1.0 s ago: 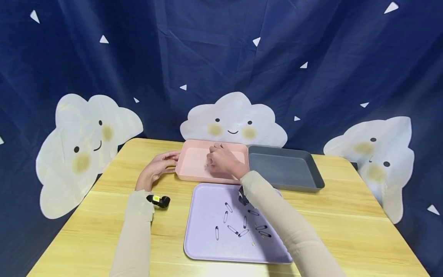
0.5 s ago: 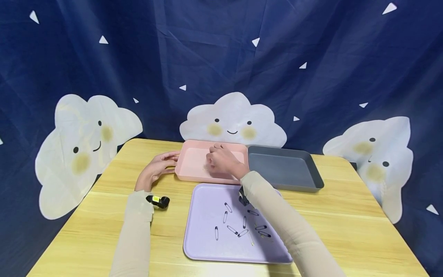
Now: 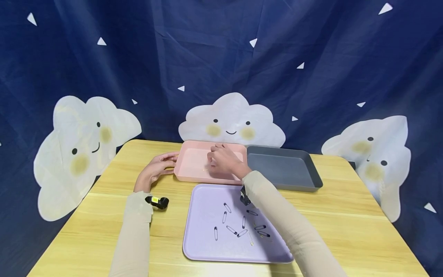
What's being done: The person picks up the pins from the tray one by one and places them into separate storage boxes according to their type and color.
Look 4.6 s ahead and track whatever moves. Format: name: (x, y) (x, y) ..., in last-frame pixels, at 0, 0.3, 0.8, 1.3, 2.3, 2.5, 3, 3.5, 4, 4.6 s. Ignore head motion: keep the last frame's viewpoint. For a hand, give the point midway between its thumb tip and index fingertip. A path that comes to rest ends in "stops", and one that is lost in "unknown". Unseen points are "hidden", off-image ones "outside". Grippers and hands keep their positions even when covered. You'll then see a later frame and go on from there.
right hand: (209, 166) (212, 165) (219, 165) (230, 171) (249, 195) (250, 197) (250, 201) stops

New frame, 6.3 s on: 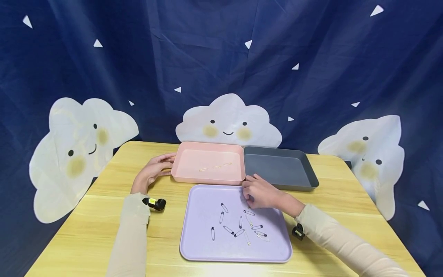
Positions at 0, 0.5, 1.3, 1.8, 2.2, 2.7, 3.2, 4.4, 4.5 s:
small gold safety pin: (247, 201) (247, 201) (246, 194) (244, 183) (242, 174) (239, 167) (234, 160) (225, 150) (224, 150)
right hand: (249, 202) (248, 201) (247, 195) (245, 182) (242, 174) (238, 167) (235, 162) (225, 150) (225, 151)

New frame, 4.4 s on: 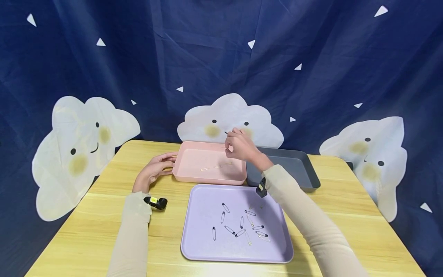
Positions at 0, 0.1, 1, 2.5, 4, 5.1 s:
small gold safety pin: (226, 150) (226, 150) (221, 154) (216, 162) stops
right hand: (227, 150) (226, 151) (222, 155) (218, 162) (217, 161) (243, 187)

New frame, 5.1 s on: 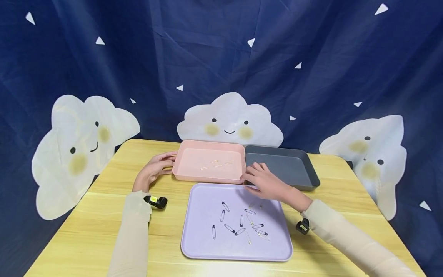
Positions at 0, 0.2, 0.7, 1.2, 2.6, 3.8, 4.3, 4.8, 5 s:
right hand: (242, 186) (248, 190) (259, 198) (263, 203) stops

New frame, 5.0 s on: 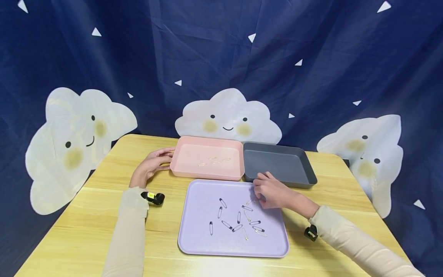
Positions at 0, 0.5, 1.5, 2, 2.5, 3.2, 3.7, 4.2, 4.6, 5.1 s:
small gold safety pin: (259, 201) (259, 197) (258, 191) (257, 184) (252, 174) (242, 161) (234, 159) (229, 161) (226, 160) (224, 161)
right hand: (262, 200) (261, 196) (260, 190) (259, 182) (256, 173) (246, 162) (238, 161) (232, 162) stops

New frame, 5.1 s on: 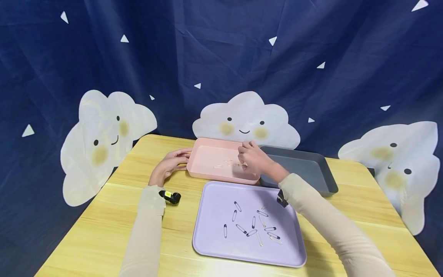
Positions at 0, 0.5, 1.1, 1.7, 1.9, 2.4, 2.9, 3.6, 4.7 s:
right hand: (245, 165) (246, 163) (243, 166) (242, 164) (242, 164) (245, 165) (248, 168) (261, 186) (269, 207)

